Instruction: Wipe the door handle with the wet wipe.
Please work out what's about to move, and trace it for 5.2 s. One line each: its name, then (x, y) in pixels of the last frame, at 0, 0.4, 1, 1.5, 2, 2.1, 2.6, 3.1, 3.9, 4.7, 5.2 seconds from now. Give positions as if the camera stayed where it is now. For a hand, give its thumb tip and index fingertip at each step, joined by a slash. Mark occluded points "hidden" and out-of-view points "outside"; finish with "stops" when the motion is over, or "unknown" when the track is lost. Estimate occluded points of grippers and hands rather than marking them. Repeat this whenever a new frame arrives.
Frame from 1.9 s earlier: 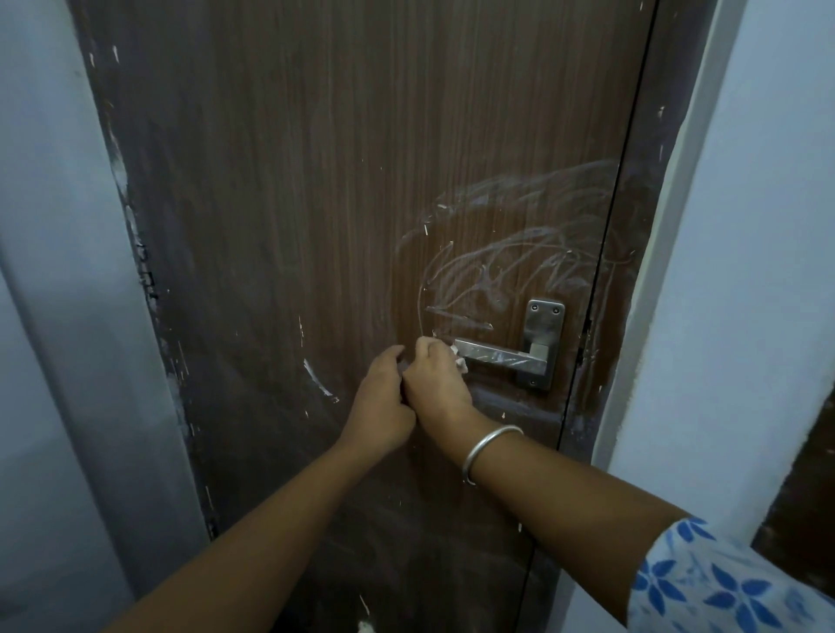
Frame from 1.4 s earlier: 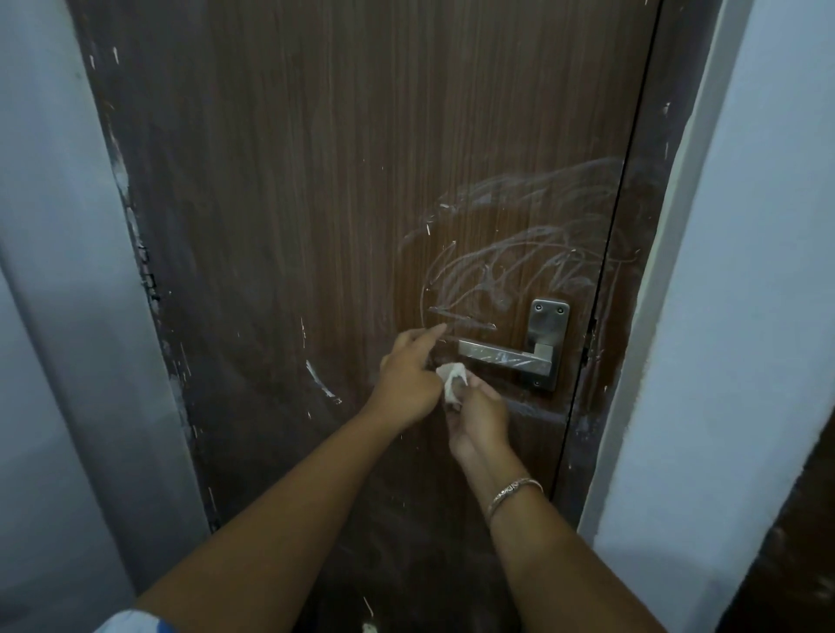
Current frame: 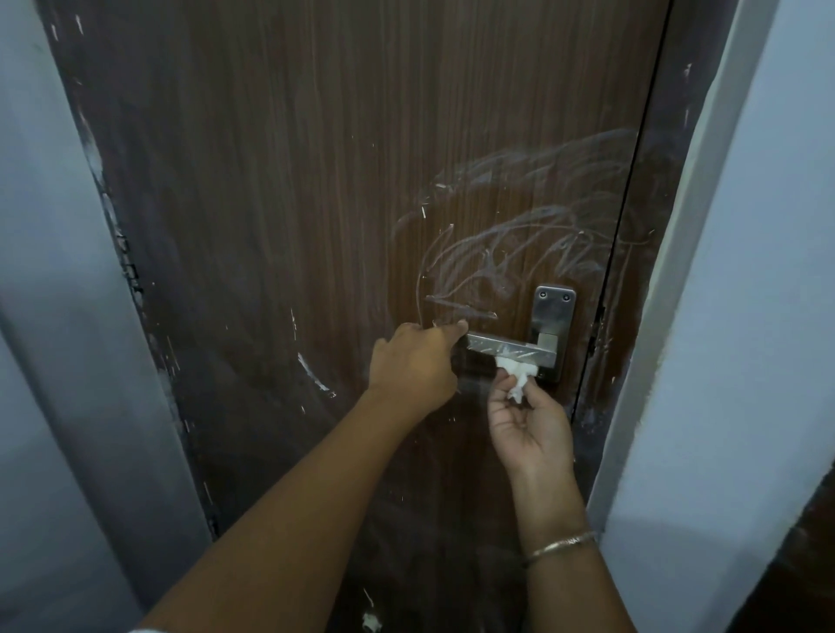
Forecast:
white wet wipe: (517, 373) (534, 377) (458, 377) (464, 344) (462, 350) (461, 350) (473, 345) (468, 351) (470, 350) (469, 360) (485, 348)
left hand: (447, 362)/(461, 310) (443, 371)/(464, 309) (450, 363)/(467, 321) (457, 344)/(466, 350) (451, 351)/(462, 353) (449, 355)/(471, 350) (442, 358)/(466, 323) (447, 355)/(466, 317) (457, 362)/(466, 317) (464, 361)/(467, 328) (458, 360)/(467, 327)
right hand: (514, 372)/(509, 361) (534, 375)/(526, 365) (450, 385)/(449, 353) (448, 354)/(458, 317) (432, 357)/(438, 317) (433, 357)/(432, 323) (452, 382)/(459, 346) (461, 386)/(458, 350) (464, 379)/(469, 348) (472, 380)/(476, 349) (486, 367)/(495, 340)

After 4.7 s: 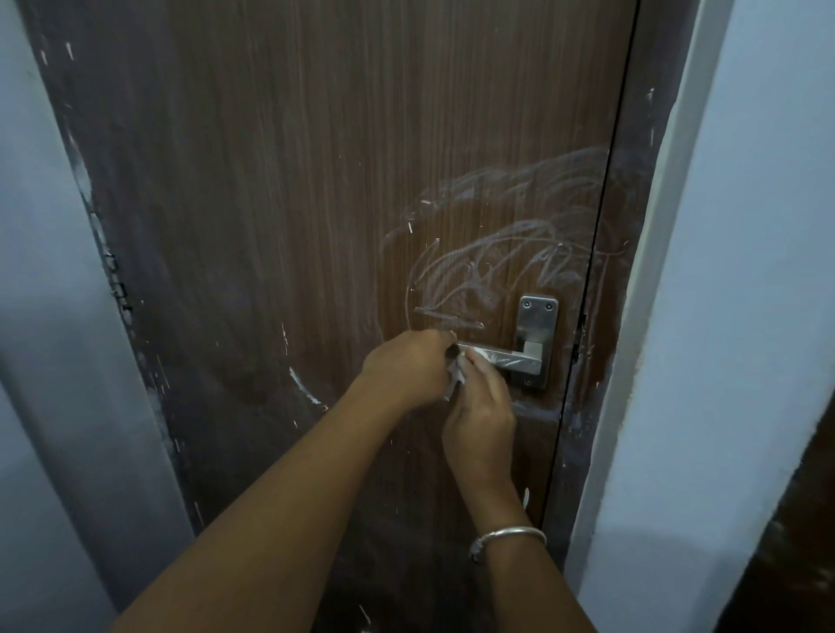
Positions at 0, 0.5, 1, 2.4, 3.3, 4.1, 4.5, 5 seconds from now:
white wet wipe: (458, 369) (472, 357) (493, 363) (535, 331) (476, 322) (450, 345) stops
left hand: (453, 371)/(455, 339) (447, 370)/(455, 338) (441, 368)/(453, 333) (440, 373)/(453, 312) (451, 416)/(461, 335) (457, 414)/(460, 359) (458, 417)/(463, 359) (458, 417)/(467, 336)
right hand: (461, 390)/(464, 359) (474, 376)/(482, 349) (487, 384)/(497, 359) (545, 328)/(538, 311) (479, 317)/(462, 320) (448, 339)/(438, 336) (449, 343)/(441, 330) (456, 325)/(446, 328)

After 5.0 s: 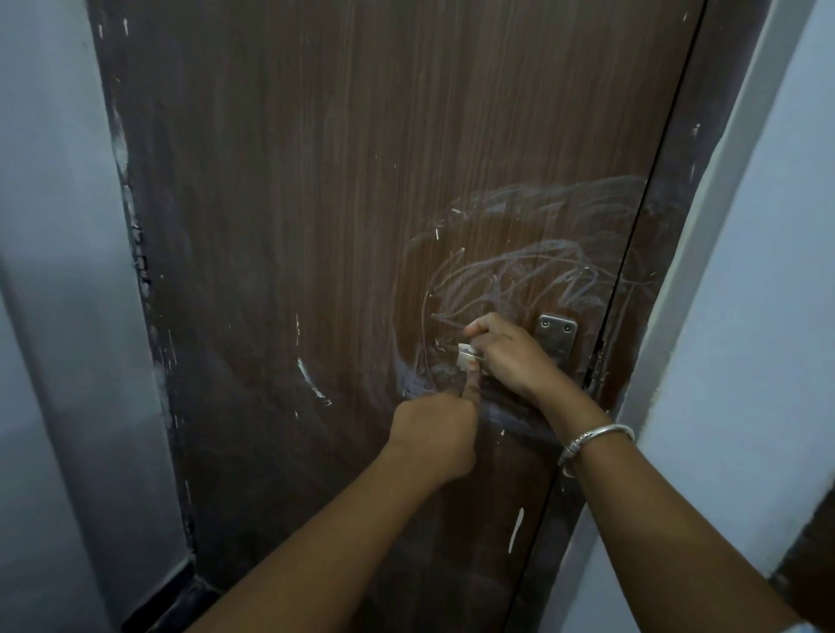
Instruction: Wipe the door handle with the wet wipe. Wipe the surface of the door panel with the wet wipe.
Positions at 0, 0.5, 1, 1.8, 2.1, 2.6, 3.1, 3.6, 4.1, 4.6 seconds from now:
white wet wipe: (467, 354) (464, 352) hidden hidden hidden hidden hidden hidden (504, 355) (489, 314)
left hand: (463, 428)/(482, 349) (461, 420)/(482, 352) (452, 433)/(468, 377) (454, 426)/(478, 352) (458, 432)/(477, 352) (455, 431)/(473, 369) (453, 433)/(472, 374) (451, 438)/(473, 356) stops
right hand: (472, 336)/(462, 338) (450, 318)/(457, 341) (468, 320)/(475, 338) (472, 320)/(477, 344) (476, 321)/(482, 349) (480, 329)/(497, 338) (470, 339)/(486, 347) (482, 351)/(508, 362) (506, 357)/(520, 375) (492, 353)/(498, 359)

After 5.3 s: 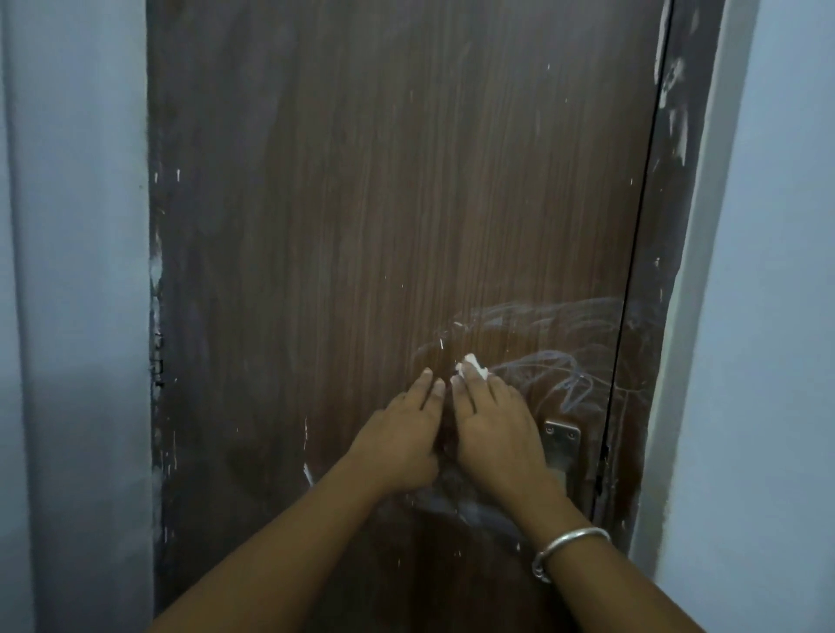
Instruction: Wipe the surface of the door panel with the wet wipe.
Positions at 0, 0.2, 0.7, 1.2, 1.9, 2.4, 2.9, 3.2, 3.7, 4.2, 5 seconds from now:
white wet wipe: (472, 367) (442, 330) (474, 328) (498, 312) (600, 314) (643, 327) (654, 313) (646, 361) (634, 295) (647, 358) (571, 350)
left hand: (436, 448)/(444, 371) (417, 400)/(430, 329) (422, 401)/(431, 323) (470, 374)/(478, 297) (502, 360)/(531, 297) (500, 368)/(529, 303) (504, 374)/(529, 308) (508, 380)/(522, 313) (477, 379)/(489, 313) (469, 406)/(493, 335) (445, 429)/(462, 356)
right hand: (463, 426)/(463, 381) (430, 391)/(426, 341) (420, 398)/(456, 326) (449, 381)/(476, 311) (513, 363)/(578, 311) (541, 354)/(618, 321) (554, 340)/(630, 312) (544, 391)/(620, 360) (522, 345)/(604, 292) (536, 383)/(622, 351) (482, 398)/(548, 348)

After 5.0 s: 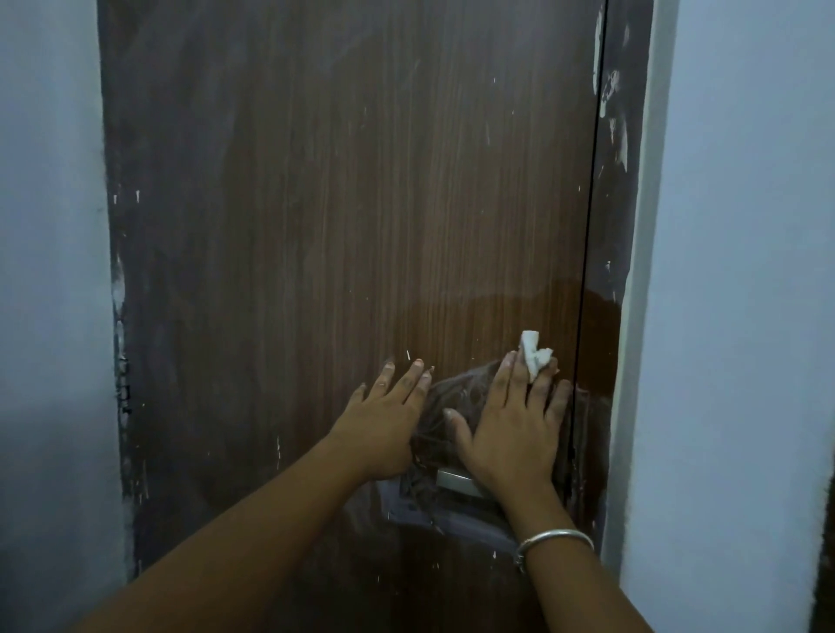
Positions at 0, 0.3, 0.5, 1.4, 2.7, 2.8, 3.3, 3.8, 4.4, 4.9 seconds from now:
white wet wipe: (534, 354) (494, 352) (440, 353) (383, 371) (444, 368) (435, 380) (483, 374) (516, 383) (577, 380) (597, 382)
left hand: (413, 440)/(427, 366) (402, 437)/(419, 368) (398, 431)/(408, 366) (373, 438)/(373, 362) (360, 454)/(381, 381) (363, 453)/(384, 382) (376, 450)/(398, 382) (384, 454)/(407, 383) (436, 457)/(450, 392) (484, 485)/(488, 479)
right hand: (448, 407)/(512, 353) (428, 413)/(480, 356) (396, 425)/(429, 355) (362, 442)/(364, 369) (394, 444)/(436, 373) (390, 461)/(431, 383) (431, 444)/(475, 386) (455, 451)/(505, 387) (483, 426)/(557, 379) (505, 437)/(576, 384)

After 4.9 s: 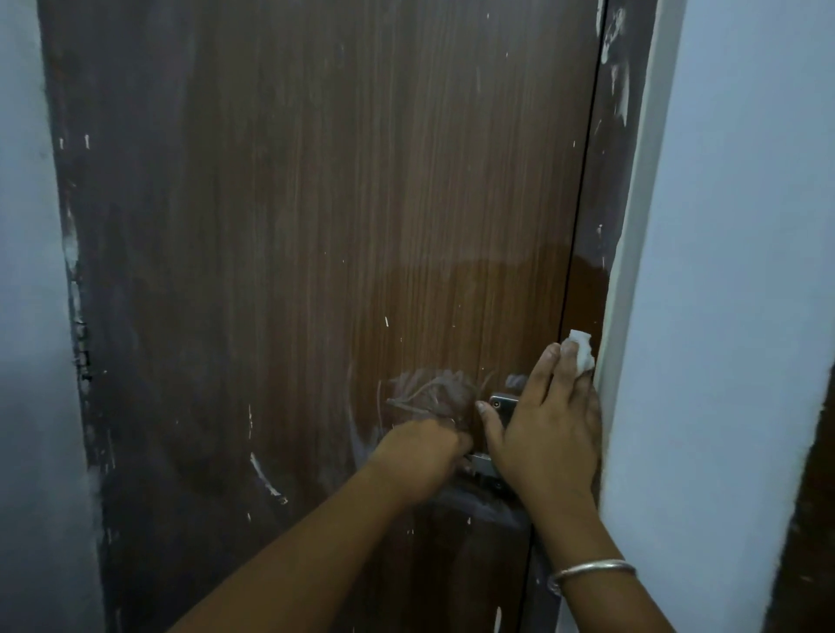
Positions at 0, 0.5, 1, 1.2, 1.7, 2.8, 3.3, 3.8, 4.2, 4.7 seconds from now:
white wet wipe: (581, 351) (583, 357) (582, 370) (576, 403) (566, 437) (552, 532) (550, 527) (503, 542) (515, 535) (514, 537)
right hand: (484, 406)/(558, 353) (485, 403)/(565, 362) (486, 413)/(565, 376) (484, 439)/(560, 399) (485, 476)/(550, 432) (491, 558)/(544, 520) (480, 557)/(541, 517) (493, 568)/(504, 544) (508, 555)/(514, 536) (508, 558)/(512, 539)

